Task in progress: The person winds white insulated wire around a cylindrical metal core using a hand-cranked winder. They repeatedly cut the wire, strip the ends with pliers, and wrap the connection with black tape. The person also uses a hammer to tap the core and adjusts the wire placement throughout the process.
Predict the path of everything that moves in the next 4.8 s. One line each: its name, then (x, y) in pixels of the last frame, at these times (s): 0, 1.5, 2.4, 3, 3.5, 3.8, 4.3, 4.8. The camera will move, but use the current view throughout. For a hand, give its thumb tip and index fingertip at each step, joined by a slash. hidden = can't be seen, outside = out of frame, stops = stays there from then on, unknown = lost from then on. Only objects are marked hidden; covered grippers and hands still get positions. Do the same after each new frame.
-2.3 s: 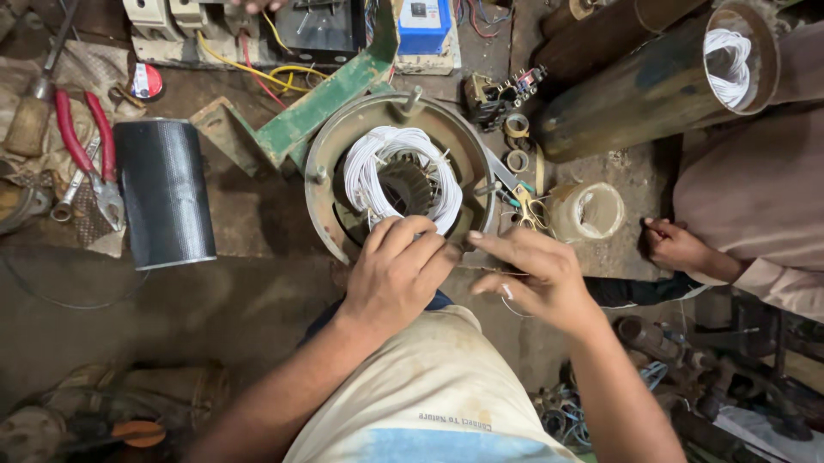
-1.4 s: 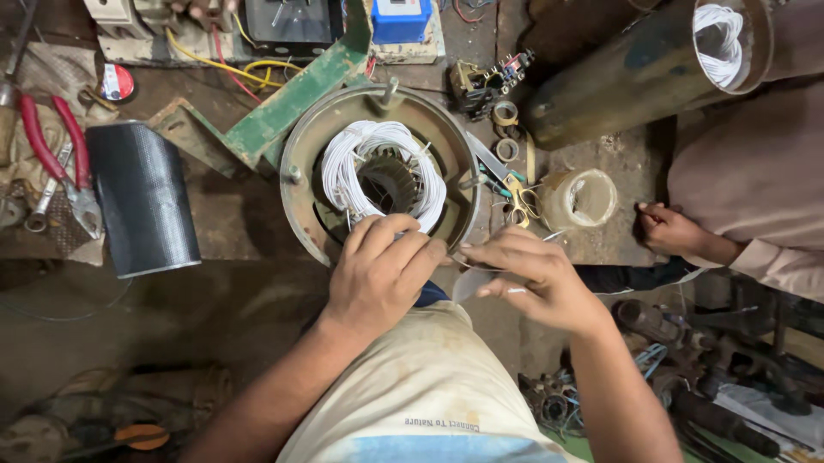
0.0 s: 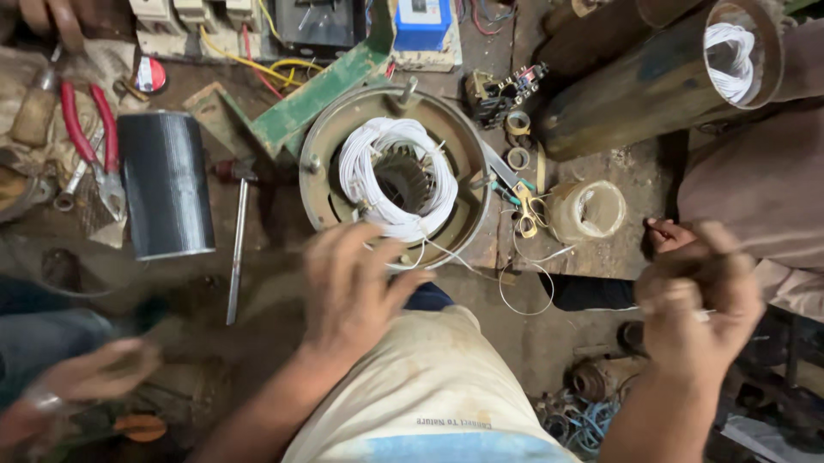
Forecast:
flat steel blade: hidden (489, 287) (482, 277) (485, 291) (488, 303) (486, 305) (503, 306) (538, 286)
short white lead wire: (412, 258) (515, 281) (502, 300) (497, 289) (497, 294) (499, 294) (500, 303) (491, 293)
left hand: (426, 273)/(397, 240) (477, 297)/(478, 284) (467, 306)/(466, 288) (471, 302)/(464, 290) (459, 302)/(457, 294) (457, 302)/(457, 293) (460, 302)/(464, 289) (467, 303)/(456, 297)
right hand: (660, 289)/(679, 242) (495, 315)/(493, 289) (471, 301)/(469, 256) (610, 401)/(566, 334) (495, 326)/(483, 286) (490, 326)/(481, 290) (500, 342)/(504, 301) (533, 314)/(533, 277)

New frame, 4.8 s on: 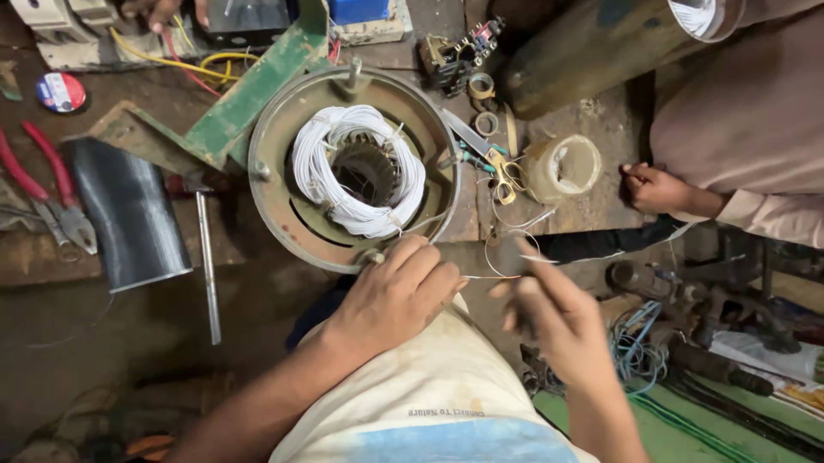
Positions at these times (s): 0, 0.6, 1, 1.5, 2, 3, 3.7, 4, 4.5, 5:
flat steel blade: (525, 255) (593, 204) (509, 154) (510, 142) stops
long white lead wire: (502, 237) (502, 237) (502, 237) (479, 230) (450, 221) (450, 195) (483, 216) (475, 228) (470, 231) (471, 234)
short white lead wire: (479, 277) (413, 234) (438, 265) (469, 252) (458, 245) (425, 239) (433, 237) (488, 230) (475, 247) (465, 244)
left hand: (456, 289)/(444, 285) (449, 292)/(463, 268) (454, 337)/(452, 322) (465, 260)/(462, 228) (439, 259)/(442, 248) (423, 261)/(440, 256) (481, 263)/(468, 259) (479, 259)/(481, 232) (499, 238)/(465, 217) (474, 238)/(449, 220)
right hand: (524, 286)/(520, 248) (571, 238)/(562, 198) (510, 163)/(509, 136) (511, 295)/(485, 266) (471, 267)/(470, 258) (476, 197)/(463, 223) (495, 235)/(481, 234) (494, 256)/(491, 251) (489, 262)/(498, 269) (489, 259)/(500, 269)

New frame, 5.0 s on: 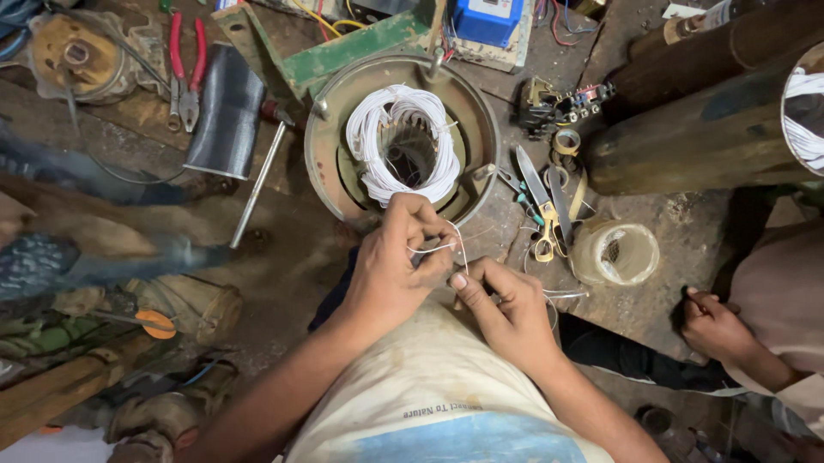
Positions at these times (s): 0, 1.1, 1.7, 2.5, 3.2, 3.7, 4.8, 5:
long white lead wire: (463, 257) (463, 259) (473, 261) (464, 238) (461, 240) (458, 242) (458, 247) (461, 250)
short white lead wire: (434, 248) (466, 238) (469, 230) (450, 241) (447, 235) stops
left hand: (447, 249)/(428, 217) (443, 259)/(448, 237) (450, 252)/(456, 228) (445, 260)/(457, 233) (427, 269)/(453, 236) (415, 282)/(451, 240) (414, 276)/(452, 242) (415, 271)/(449, 245)
right hand: (457, 279)/(466, 297) (455, 285)/(466, 290) (471, 273)/(490, 255) (473, 251)/(476, 238) (468, 254)/(472, 235) (465, 263)/(474, 242) (464, 277)/(471, 256) (474, 257)/(467, 260)

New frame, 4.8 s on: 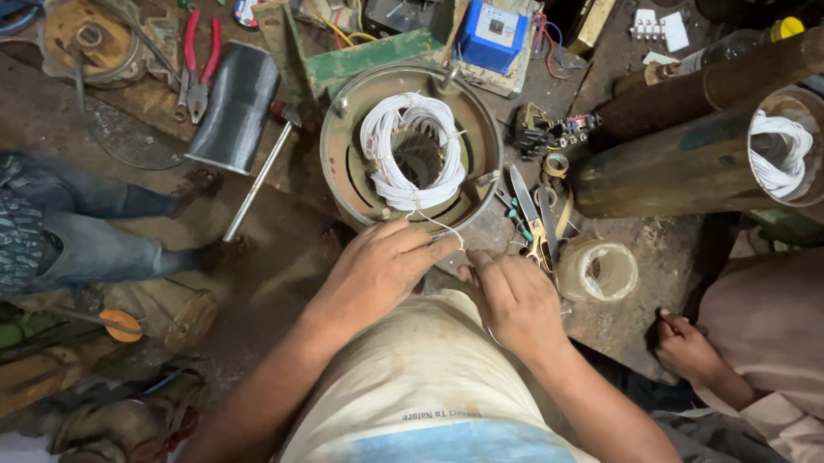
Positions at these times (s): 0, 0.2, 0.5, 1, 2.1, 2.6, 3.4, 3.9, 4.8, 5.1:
red-handled pliers: (198, 69) (198, 69) (198, 69) (198, 69) (198, 69) (198, 69) (190, 71) (148, 83) (450, 293) (539, 354)
green-handled long-nose pliers: (514, 216) (514, 216) (514, 216) (514, 216) (514, 216) (495, 206) (470, 230) (466, 227) (582, 360) (606, 313)
short white lead wire: (447, 238) (445, 239) (446, 238) (445, 237) (425, 242) stops
left hand: (418, 269)/(457, 237) (419, 265)/(454, 239) (420, 269)/(456, 237) (420, 274)/(455, 237) (385, 302)/(392, 281) (225, 164)/(209, 142) (201, 79)/(193, 98) (107, 49)/(93, 52) (533, 369)/(558, 363) (555, 365)/(584, 328)
right hand: (464, 273)/(472, 255) (473, 257)/(465, 261) (462, 285)/(476, 252) (464, 272)/(463, 260) (515, 227)/(523, 212) (504, 221)/(514, 206) (434, 221)/(449, 196) (431, 284)/(432, 247) (667, 347)/(681, 300) (496, 369)/(509, 315)

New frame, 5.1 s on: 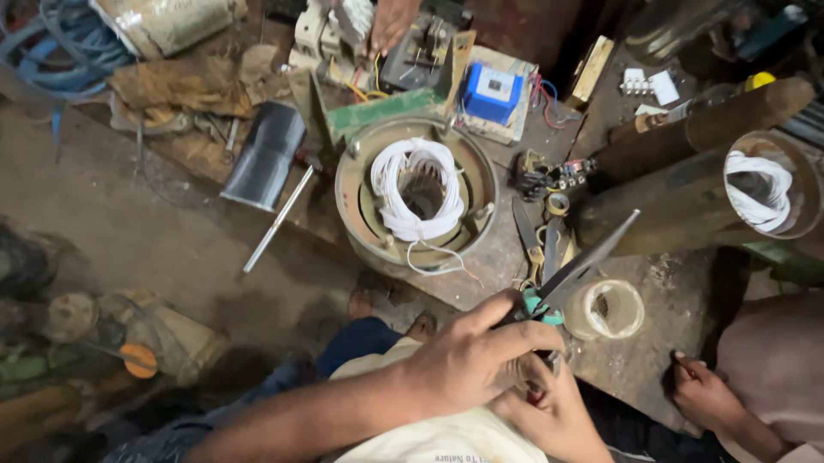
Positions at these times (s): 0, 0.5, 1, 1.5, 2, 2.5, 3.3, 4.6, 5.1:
red-handled pliers: (541, 386) (560, 376) (548, 341) (533, 329) (521, 322) (521, 320) (521, 326) (513, 311) (514, 322)
green-handled long-nose pliers: (547, 296) (408, 392) (414, 336) (415, 317) (413, 317) (418, 319) (421, 316) (424, 304) (420, 305)
left hand: (545, 383)/(567, 343) (403, 406)/(403, 405) (414, 356)/(397, 357) (410, 344)/(392, 345) (409, 341)/(392, 344) (409, 347)/(398, 342) (413, 343)/(401, 342) (426, 322)/(396, 326) (425, 319)/(394, 323)
right hand: (497, 399)/(510, 346) (554, 391)/(561, 374) (547, 366)/(551, 357) (532, 354)/(548, 339) (524, 348)/(539, 331) (532, 347)/(544, 333) (531, 352)/(542, 334) (528, 344)/(537, 313) (517, 344)/(521, 311)

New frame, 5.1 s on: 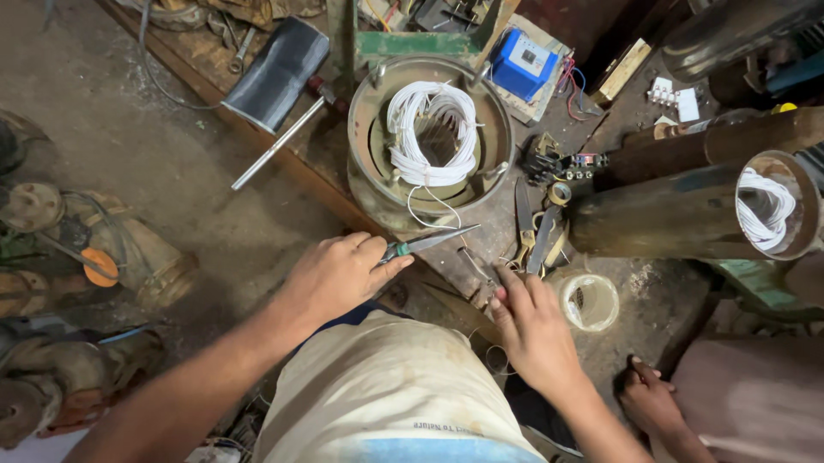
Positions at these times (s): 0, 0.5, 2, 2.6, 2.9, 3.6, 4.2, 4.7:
red-handled pliers: (494, 283) (497, 289) (492, 248) stops
green-handled long-nose pliers: (404, 248) (407, 250) (506, 293) (467, 239) (463, 239) (473, 262) (508, 275) (509, 236)
long white lead wire: (460, 228) (461, 228) (463, 237) hidden hidden hidden hidden (476, 208)
short white lead wire: (425, 224) (425, 224) hidden hidden hidden hidden (412, 184) (412, 184)
left hand: (407, 261)/(375, 260) (408, 264)/(377, 261) (443, 242)/(462, 226) (459, 216)/(458, 202) (453, 209)/(456, 196) (444, 216)/(469, 197) (458, 250)/(456, 245) (436, 201)/(442, 184)
right hand: (492, 305)/(504, 273) (491, 312)/(509, 296) (492, 306)/(481, 277) (448, 249)/(476, 232) (442, 243)/(462, 232) (454, 271)/(480, 254) (495, 283)/(502, 283) (502, 250)/(525, 224)

